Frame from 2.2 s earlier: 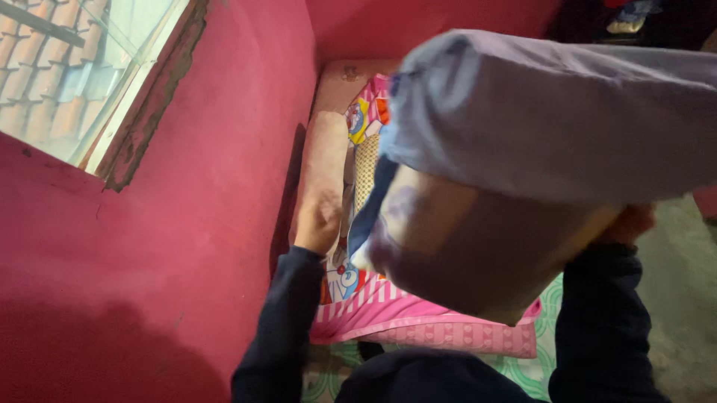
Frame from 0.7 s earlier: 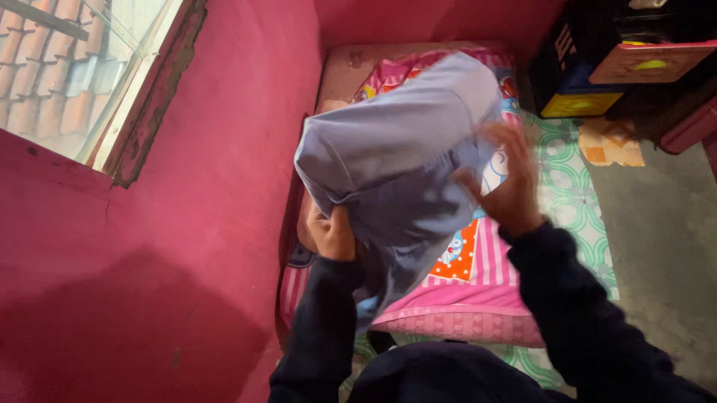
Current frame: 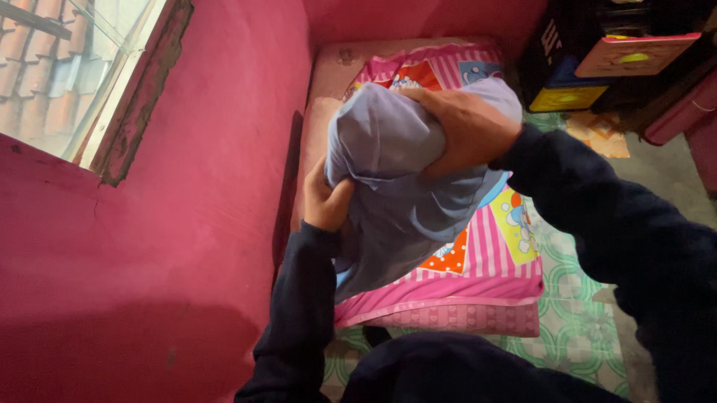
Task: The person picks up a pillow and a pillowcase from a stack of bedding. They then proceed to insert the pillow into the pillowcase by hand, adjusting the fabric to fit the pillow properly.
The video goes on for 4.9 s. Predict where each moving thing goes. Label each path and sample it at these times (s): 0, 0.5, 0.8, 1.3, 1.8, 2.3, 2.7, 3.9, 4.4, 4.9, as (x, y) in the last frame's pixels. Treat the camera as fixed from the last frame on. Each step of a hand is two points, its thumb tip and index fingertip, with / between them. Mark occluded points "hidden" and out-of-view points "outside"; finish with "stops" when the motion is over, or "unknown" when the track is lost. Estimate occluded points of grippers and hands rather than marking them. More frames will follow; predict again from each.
purple, beige and yellow checked pillow: hidden (384, 209) (390, 215) (400, 224) (409, 233) (431, 234) (427, 256) (421, 248) (408, 237) (408, 203)
blue pillowcase: (409, 179) (410, 192) (434, 192) (432, 211) (420, 227) (436, 229) (449, 245) (450, 239) (432, 227) (430, 233)
left hand: (349, 181)/(350, 149) (384, 216)/(328, 174) (402, 195)/(363, 128) (389, 218)/(377, 181) (381, 226)/(377, 184) (395, 242)/(388, 208) (406, 248)/(409, 223) (415, 237)/(414, 212) (404, 223)/(398, 200) (389, 220)/(382, 200)
right hand: (426, 178)/(398, 94) (429, 182)/(423, 135) (408, 183)/(398, 142) (417, 207)/(401, 176) (424, 218)/(410, 188) (435, 221)/(421, 195) (460, 206)/(435, 196) (444, 208)/(432, 187) (434, 189)/(422, 182) (450, 189)/(441, 174)

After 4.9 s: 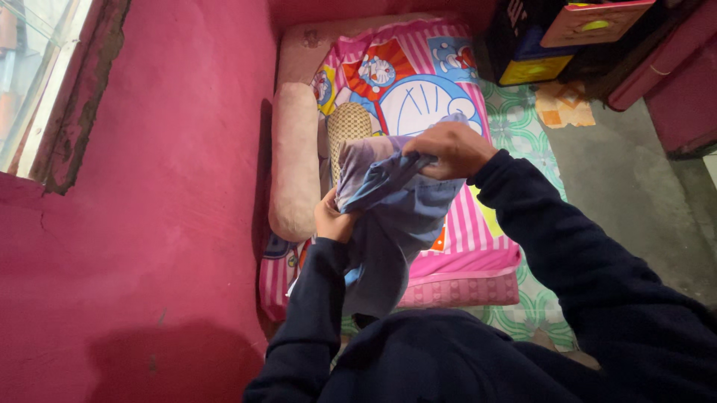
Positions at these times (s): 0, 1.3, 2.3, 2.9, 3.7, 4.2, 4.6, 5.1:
purple, beige and yellow checked pillow: (381, 185) (373, 185) (385, 168) (379, 163) (380, 149) (419, 120) (424, 114) (523, 77)
blue pillowcase: (403, 213) (396, 202) (397, 207) (388, 230) (368, 239) (389, 218) (394, 220) (399, 192)
left hand: (362, 203)/(354, 183) (345, 213)/(337, 192) (336, 200)/(330, 184) (326, 194)/(322, 178) (304, 167)/(257, 134) (343, 171)/(313, 151) (402, 187)/(403, 181) (291, 149)/(283, 157)
right hand: (420, 167)/(409, 152) (458, 109)/(456, 100) (447, 132)/(433, 112) (438, 187)/(426, 161) (435, 205)/(422, 168) (439, 173)/(435, 147) (444, 171)/(446, 145) (536, 124)/(572, 103)

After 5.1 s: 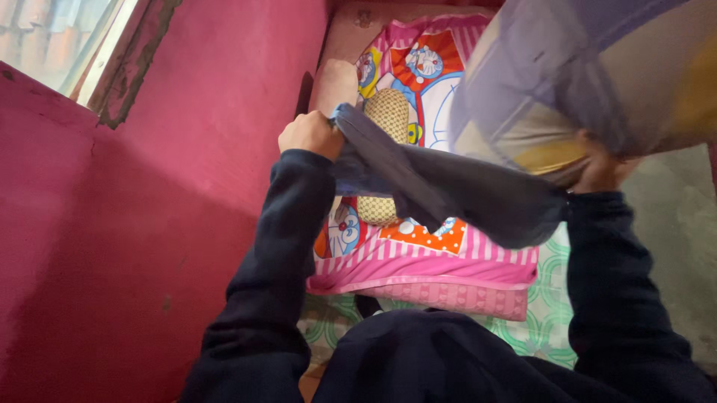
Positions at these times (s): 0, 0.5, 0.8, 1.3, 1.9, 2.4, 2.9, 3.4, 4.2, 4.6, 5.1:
purple, beige and yellow checked pillow: (583, 90) (579, 117) (462, 188) (398, 230) (387, 236) (403, 215) (412, 204) (411, 206) (434, 219) (430, 198) (405, 172)
blue pillowcase: (431, 185) (383, 182) (331, 163) (372, 83) (491, 140) (459, 131) (436, 112) (436, 107) (461, 134) (445, 88) (421, 90)
left hand: (332, 123)/(322, 130) (373, 103)/(373, 98) (347, 53)/(345, 55) (359, 39)/(380, 19) (446, 117)/(471, 111) (373, 105)/(387, 91) (328, 74)/(335, 59) (317, 77)/(324, 63) (353, 172)/(357, 160) (398, 153)/(372, 97) (394, 144)/(405, 109)
right hand: (586, 141)/(631, 125) (629, 129)/(682, 106) (520, 181)/(537, 156) (458, 218)/(454, 196) (435, 213)/(429, 187) (453, 212)/(459, 189) (470, 210)/(472, 197) (479, 208)/(479, 194) (513, 207)/(508, 193) (497, 182)/(494, 172) (469, 138)/(487, 91)

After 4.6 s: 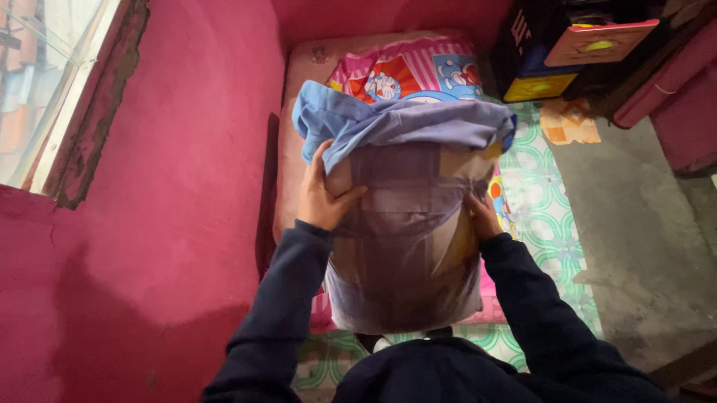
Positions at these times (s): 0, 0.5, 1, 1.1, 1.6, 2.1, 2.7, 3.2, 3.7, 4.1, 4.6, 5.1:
purple, beige and yellow checked pillow: (406, 224) (375, 205) (368, 217) (369, 219) (382, 223) (377, 221) (376, 215) (380, 216) (358, 210) (370, 210) (393, 240) (401, 247)
blue pillowcase: (398, 123) (376, 127) (352, 127) (352, 131) (364, 128) (362, 125) (366, 131) (370, 128) (342, 115) (377, 114) (430, 150) (444, 163)
left hand: (365, 190)/(330, 141) (360, 181)/(364, 148) (349, 180)/(339, 146) (349, 182)/(337, 148) (347, 181)/(323, 146) (337, 175)/(309, 139) (339, 187)/(318, 145) (338, 186)/(309, 145) (328, 169)/(294, 132) (361, 172)/(343, 131) (400, 214)/(407, 169) (408, 223)/(419, 181)
right hand: (468, 195)/(463, 186) (431, 162)/(438, 119) (417, 161)/(403, 127) (419, 160)/(410, 133) (458, 119)/(461, 116) (452, 162)/(458, 147) (471, 119)/(486, 121) (487, 135)/(494, 139) (421, 206)/(435, 170) (382, 222)/(394, 168) (432, 207)/(431, 153) (450, 224)/(438, 176)

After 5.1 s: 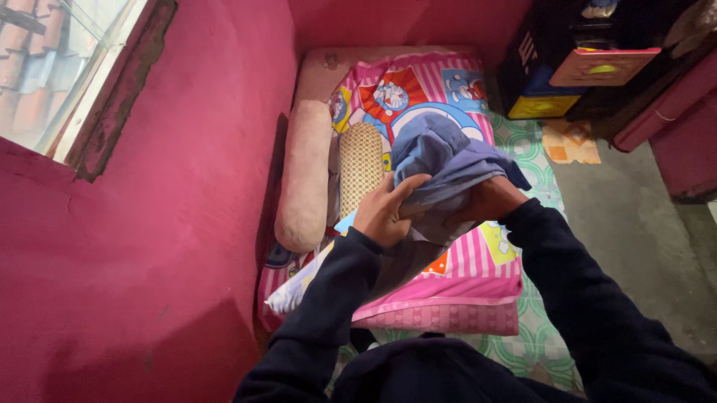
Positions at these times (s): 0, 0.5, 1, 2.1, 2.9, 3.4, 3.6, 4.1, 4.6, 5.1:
purple, beige and yellow checked pillow: (403, 241) (408, 237) (413, 240) (433, 230) (419, 227) (425, 218) (426, 218) (424, 217) (435, 220) (437, 245)
blue pillowcase: (450, 162) (452, 168) (459, 180) (477, 173) (454, 170) (459, 164) (463, 162) (460, 168) (502, 145) (492, 143)
left hand: (413, 216)/(426, 175) (406, 219)/(407, 164) (420, 220)/(410, 177) (397, 172)/(401, 169) (371, 176)/(367, 162) (383, 161)/(382, 155) (394, 165)/(385, 154) (360, 166)/(365, 160) (401, 175)/(393, 159) (414, 223)/(399, 218)
right hand: (452, 223)/(443, 177) (438, 201)/(430, 175) (443, 212)/(432, 186) (468, 191)/(459, 166) (459, 188)/(458, 161) (472, 182)/(476, 153) (474, 182)/(479, 152) (473, 187)/(481, 155) (508, 162)/(523, 130) (515, 164)/(517, 157)

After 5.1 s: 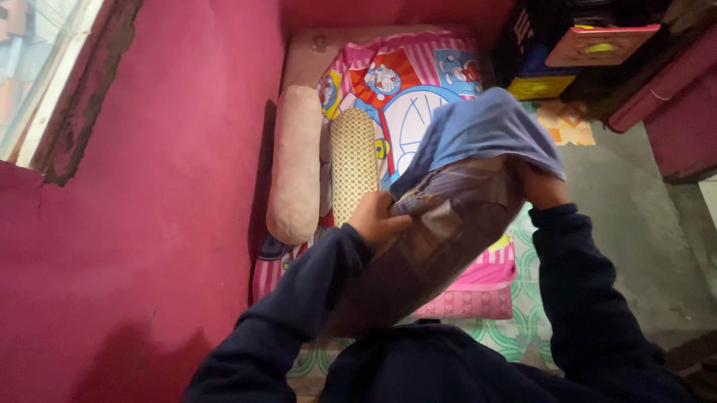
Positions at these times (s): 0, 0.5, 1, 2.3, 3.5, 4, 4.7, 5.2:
purple, beige and yellow checked pillow: (431, 241) (404, 238) (401, 258) (376, 316) (377, 322) (393, 280) (429, 279) (427, 312)
blue pillowcase: (487, 134) (467, 134) (451, 162) (430, 258) (424, 264) (480, 236) (510, 200) (499, 229)
left hand: (407, 220)/(391, 215) (405, 207)/(402, 197) (408, 229)/(401, 199) (414, 298)/(407, 278) (403, 291)/(393, 283) (378, 223)/(388, 218) (397, 287)/(397, 232) (416, 312)/(412, 292)
right hand: (510, 155)/(513, 148) (407, 255)/(396, 202) (411, 264)/(398, 226) (434, 318)/(420, 301) (417, 324)/(406, 316) (441, 263)/(429, 252) (471, 241)/(461, 231) (454, 328)/(447, 286)

